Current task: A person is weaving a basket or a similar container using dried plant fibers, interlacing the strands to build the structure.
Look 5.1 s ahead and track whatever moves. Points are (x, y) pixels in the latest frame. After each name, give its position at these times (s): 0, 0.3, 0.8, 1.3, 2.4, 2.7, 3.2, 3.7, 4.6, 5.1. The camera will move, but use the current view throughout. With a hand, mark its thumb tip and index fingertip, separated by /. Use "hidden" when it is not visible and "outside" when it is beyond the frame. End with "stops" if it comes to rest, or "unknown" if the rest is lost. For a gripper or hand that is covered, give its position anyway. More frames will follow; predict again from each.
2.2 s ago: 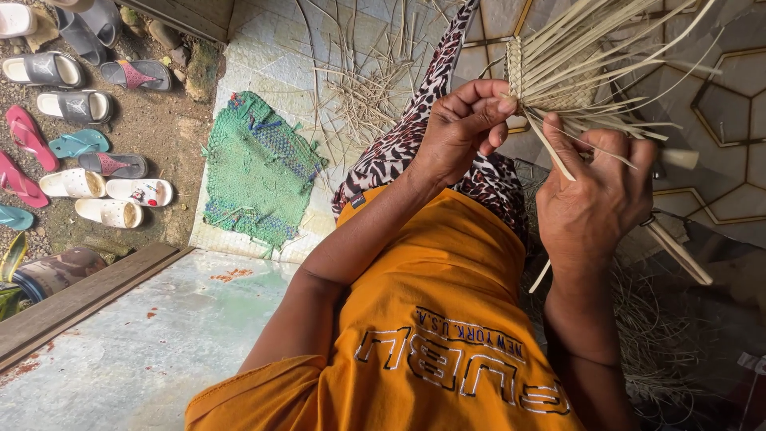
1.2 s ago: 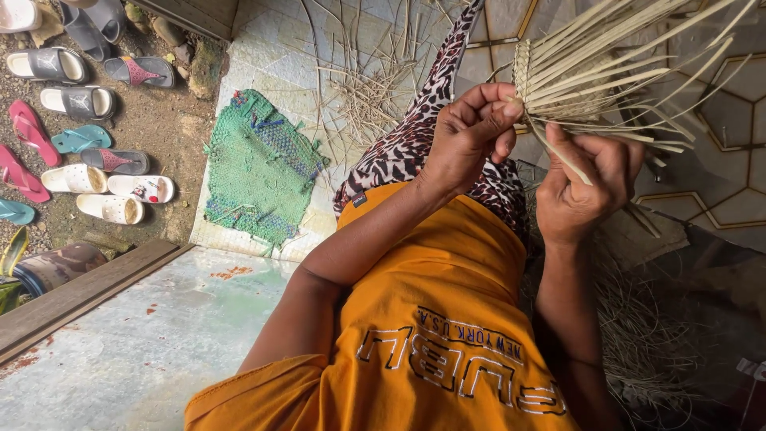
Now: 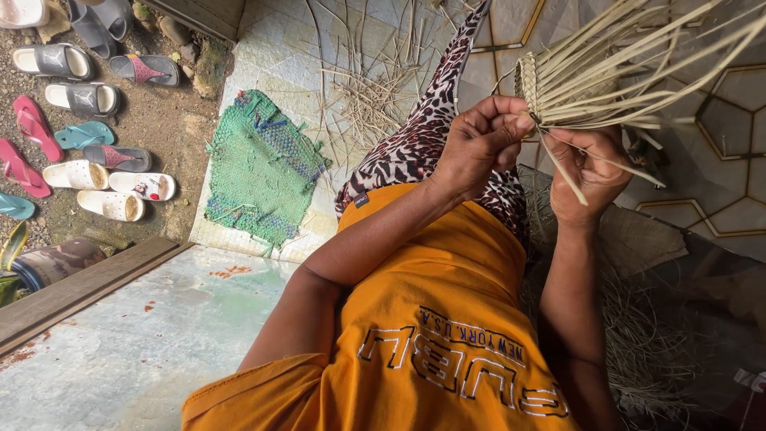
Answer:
small woven fiber basket with loose strands: (567, 89) (554, 81) (546, 80) (554, 80) (556, 75) (559, 74) (556, 73) stops
left hand: (521, 123)/(526, 111) (510, 106)/(512, 96) (498, 98)/(504, 92) (503, 96)/(511, 98) (510, 95)/(509, 90) (512, 97)/(510, 91) (511, 99)/(513, 91) (508, 99)/(511, 90) (509, 102)/(511, 93) (507, 102)/(512, 97)
right hand: (547, 137)/(558, 132) (536, 120)/(544, 124) (524, 120)/(529, 118) (517, 123)/(523, 119) (518, 115)/(527, 111) (520, 115)/(528, 112) (517, 116)/(524, 110) (518, 118)/(522, 114) (521, 123)/(524, 123) (523, 123)/(526, 122)

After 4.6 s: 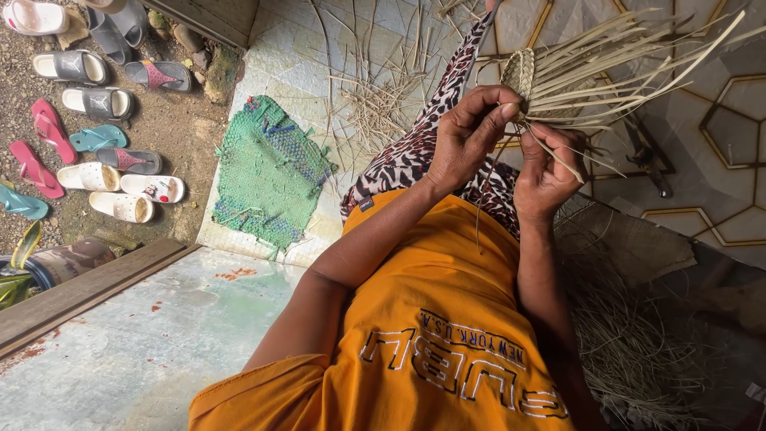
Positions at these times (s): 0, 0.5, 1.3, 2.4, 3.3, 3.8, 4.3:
left hand: (514, 108)/(517, 100) (513, 109)/(517, 104) (515, 108)/(520, 106) (532, 124)/(527, 99) (516, 114)/(517, 93) (523, 125)/(527, 107) (525, 126)/(515, 114)
right hand: (526, 129)/(529, 130) (528, 129)/(531, 129) (529, 130)/(532, 132) (532, 137)/(535, 129) (537, 139)/(532, 124) (540, 138)/(541, 133) (545, 130)/(548, 128)

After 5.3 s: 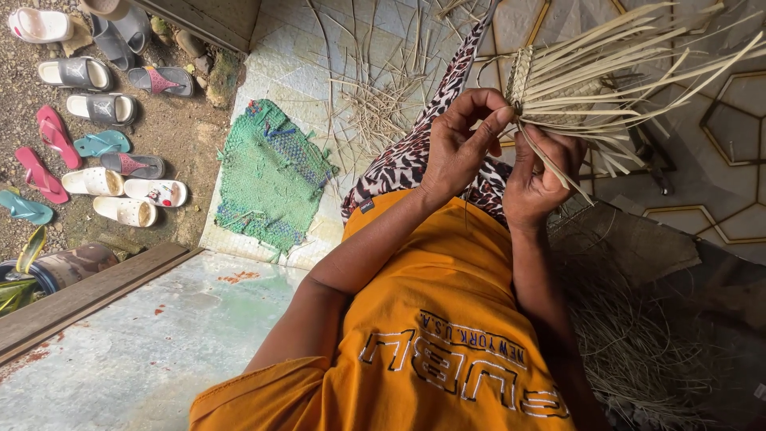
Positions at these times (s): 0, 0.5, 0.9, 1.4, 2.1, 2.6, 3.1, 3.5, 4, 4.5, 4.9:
small woven fiber basket with loose strands: (555, 89) (547, 91) (547, 92) (546, 93) (547, 94) (548, 94) (547, 94) (542, 94) (531, 99) (525, 98) (520, 99)
left hand: (509, 113)/(509, 110) (499, 111)/(506, 111) (500, 111)/(506, 107) (504, 114)/(508, 110) (521, 123)/(514, 105) (519, 118)/(514, 102) (521, 116)/(516, 104) (509, 106)/(509, 93) (513, 125)/(502, 97) (507, 124)/(498, 103) (493, 118)/(489, 111)
right hand: (520, 127)/(522, 125) (517, 131)/(523, 128) (519, 134)/(524, 130) (520, 135)/(524, 133) (520, 133)/(526, 131) (517, 133)/(522, 131) (516, 132)/(520, 130) (523, 141)/(523, 129) (515, 143)/(512, 129) (512, 146)/(508, 124) (511, 151)/(505, 122)

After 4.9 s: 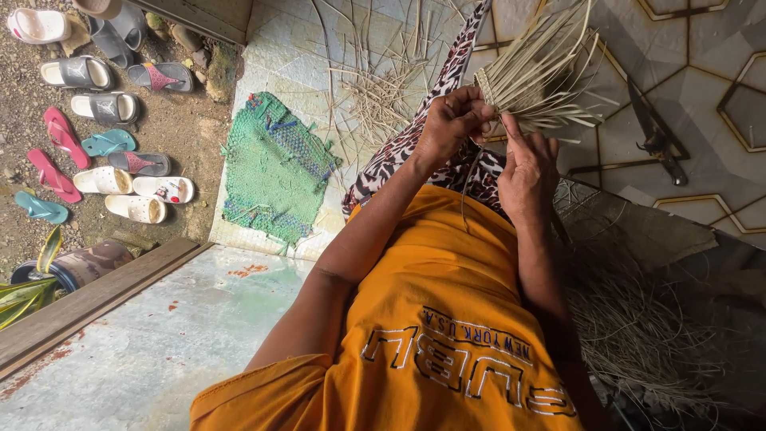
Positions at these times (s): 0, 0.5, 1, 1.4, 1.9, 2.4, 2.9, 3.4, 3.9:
small woven fiber basket with loose strands: (519, 89) (516, 87) (518, 87) (507, 90) (512, 97) (529, 91) (541, 98) (580, 106) (565, 108)
slim metal weaving tool with wrapped handle: (558, 224) (570, 217) (573, 212) (637, 190) (717, 162) (722, 156) stops
left hand: (492, 110)/(487, 103) (494, 115)/(487, 106) (493, 106)/(485, 94) (485, 103)/(476, 97) (479, 128)/(475, 107) (512, 117)/(513, 124) (520, 123)/(527, 130) (549, 149)/(554, 143) (548, 140)/(540, 43)
right hand: (511, 143)/(504, 113) (516, 138)/(510, 111) (515, 139)/(506, 123) (540, 127)/(555, 117) (651, 115)/(641, 99) (559, 142)/(571, 135) (538, 138)/(647, 82) (580, 134)/(663, 82) (571, 141)/(596, 135)

